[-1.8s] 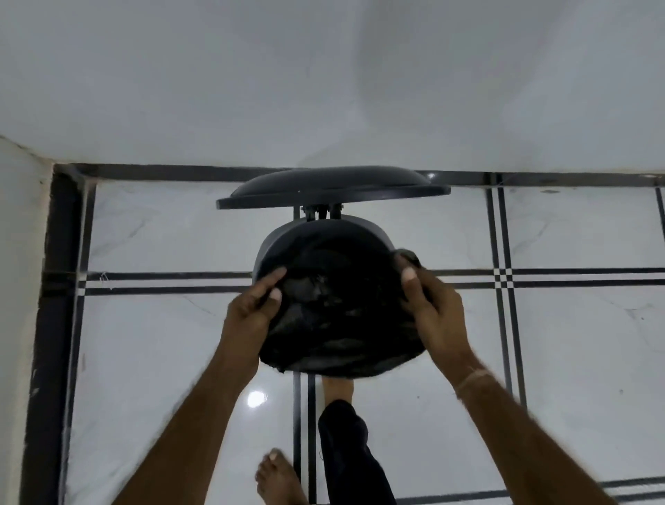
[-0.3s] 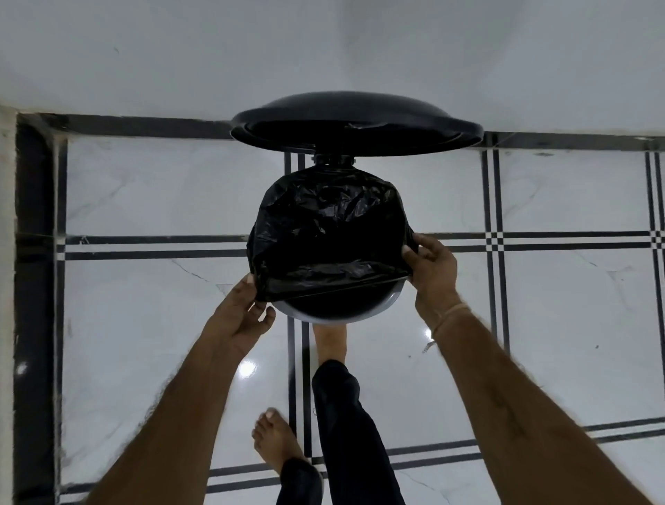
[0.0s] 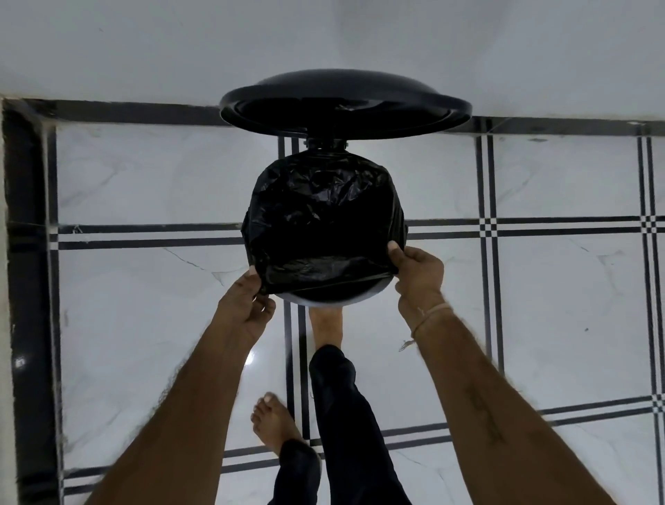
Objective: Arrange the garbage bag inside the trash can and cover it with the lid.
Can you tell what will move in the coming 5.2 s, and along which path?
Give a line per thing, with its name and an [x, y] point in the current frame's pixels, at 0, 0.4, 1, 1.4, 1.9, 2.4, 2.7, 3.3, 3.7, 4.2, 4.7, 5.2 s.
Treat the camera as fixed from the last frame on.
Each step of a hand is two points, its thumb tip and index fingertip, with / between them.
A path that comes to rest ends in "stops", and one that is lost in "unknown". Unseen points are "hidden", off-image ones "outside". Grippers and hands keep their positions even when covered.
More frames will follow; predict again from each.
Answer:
left hand: [265, 270]/[266, 273] [267, 277]/[281, 290] [272, 285]/[281, 288] [285, 286]/[284, 283] [260, 267]/[272, 269] [251, 263]/[264, 272] [253, 252]/[266, 255] [235, 222]/[247, 231] [247, 196]/[259, 209] [272, 164]/[275, 179] [279, 161]/[278, 170] [253, 190]/[264, 205]
right hand: [388, 246]/[390, 257] [375, 274]/[362, 281] [387, 290]/[365, 301] [388, 280]/[364, 285] [405, 266]/[388, 278] [400, 253]/[384, 254] [405, 245]/[389, 249] [412, 220]/[408, 228] [400, 190]/[394, 210] [380, 156]/[381, 173] [367, 153]/[369, 167] [389, 174]/[383, 192]

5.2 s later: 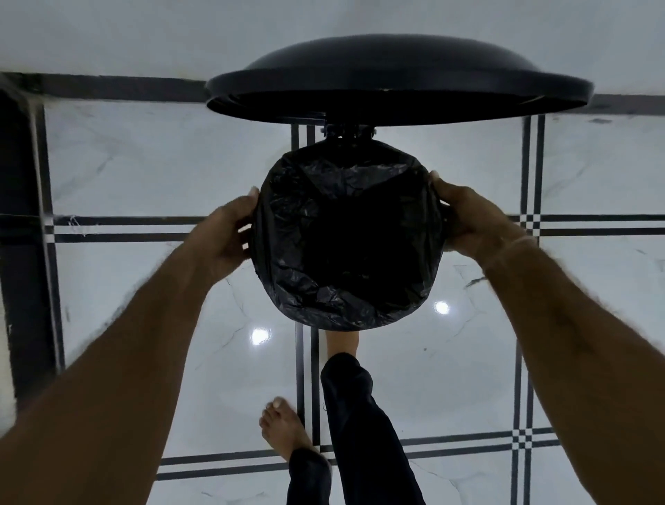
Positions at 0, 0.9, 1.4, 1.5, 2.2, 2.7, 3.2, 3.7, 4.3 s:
left hand: [260, 191]/[274, 207] [249, 260]/[273, 267] [264, 267]/[283, 269] [256, 264]/[278, 266] [274, 271]/[284, 270] stops
right hand: [426, 172]/[418, 195] [437, 263]/[415, 270] [433, 274]/[408, 269] [430, 275]/[407, 268] [297, 180]/[313, 186] [285, 239]/[289, 242] [318, 279]/[328, 277] [319, 266]/[321, 273] [344, 227]/[362, 210]

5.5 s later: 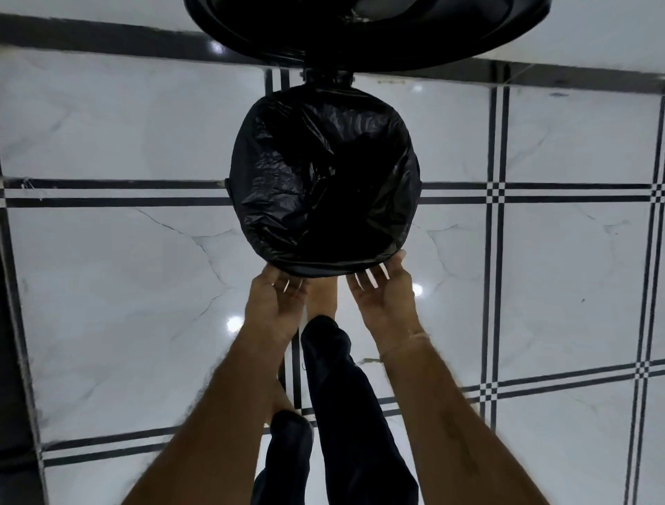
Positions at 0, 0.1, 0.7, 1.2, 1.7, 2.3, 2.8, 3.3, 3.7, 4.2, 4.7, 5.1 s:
round black trash can lid: [366, 25] [366, 25] [366, 25] [366, 25] [366, 25] [366, 25] [366, 25] [366, 25] [366, 25] [366, 25] [366, 25] [350, 56]
left hand: [288, 260]/[295, 255] [296, 263]/[304, 258] [256, 246]/[280, 243] [243, 217]/[259, 216] [235, 209]/[249, 211] [226, 161]/[245, 163] [246, 99]/[257, 125] [269, 113]/[281, 118] [237, 113]/[259, 137] [228, 144]/[249, 161] [171, 65]/[196, 91] [209, 11]/[225, 42]
right hand: [392, 250]/[373, 246] [379, 251]/[364, 247] [394, 243]/[373, 240] [410, 212]/[384, 207] [417, 196]/[394, 199] [408, 141]/[387, 162] [370, 99]/[370, 116] [359, 95]/[356, 105] [387, 106]/[367, 133] [400, 124]/[377, 146] [523, 25]/[469, 47] [453, 31]/[440, 45]

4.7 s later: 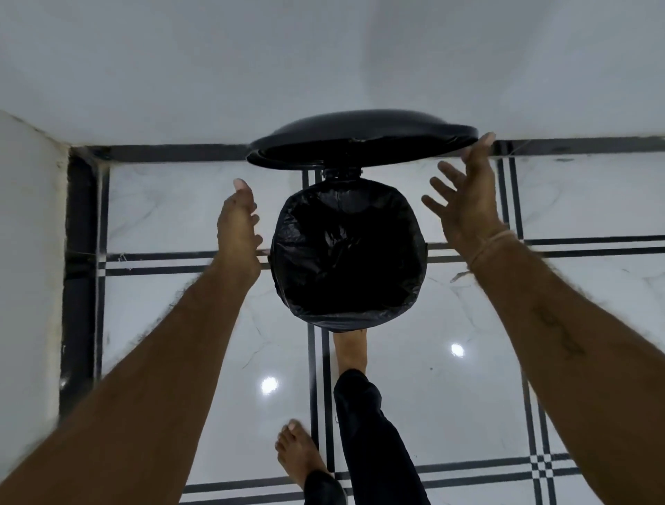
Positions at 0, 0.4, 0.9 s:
round black trash can lid: [362, 140] [358, 174] [344, 255]
left hand: [241, 182]/[254, 192] [269, 157]/[277, 167] [315, 272]/[278, 241]
right hand: [486, 139]/[454, 148] [431, 150]/[423, 159] [379, 252]/[406, 221]

